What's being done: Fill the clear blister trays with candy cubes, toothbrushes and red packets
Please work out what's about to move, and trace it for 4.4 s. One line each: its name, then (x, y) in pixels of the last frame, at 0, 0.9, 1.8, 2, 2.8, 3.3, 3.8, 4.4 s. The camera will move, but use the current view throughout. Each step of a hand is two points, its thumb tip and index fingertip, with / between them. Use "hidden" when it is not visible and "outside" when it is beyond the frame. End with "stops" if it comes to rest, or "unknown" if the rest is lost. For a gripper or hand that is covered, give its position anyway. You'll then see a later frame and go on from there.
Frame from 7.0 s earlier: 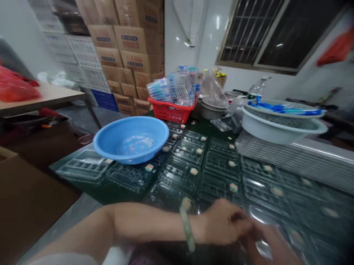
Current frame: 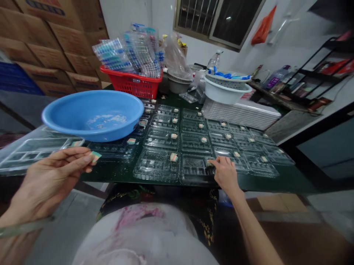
pastel striped candy cube: (95, 157) (146, 161) hidden hidden (120, 139) (145, 167) (127, 168) (66, 148)
left hand: (94, 160)/(90, 151) (146, 160)/(151, 157) (161, 163)/(169, 161) (162, 163)/(171, 160) (118, 138)/(121, 132) (144, 166)/(146, 160) (123, 168)/(125, 165) (62, 147)/(70, 150)
right hand: (219, 167)/(210, 162) (174, 154)/(174, 158) (177, 153)/(175, 155) (176, 151)/(175, 153) (172, 155)/(173, 159) (150, 168)/(151, 172) (131, 169)/(137, 175) (131, 178)/(133, 178)

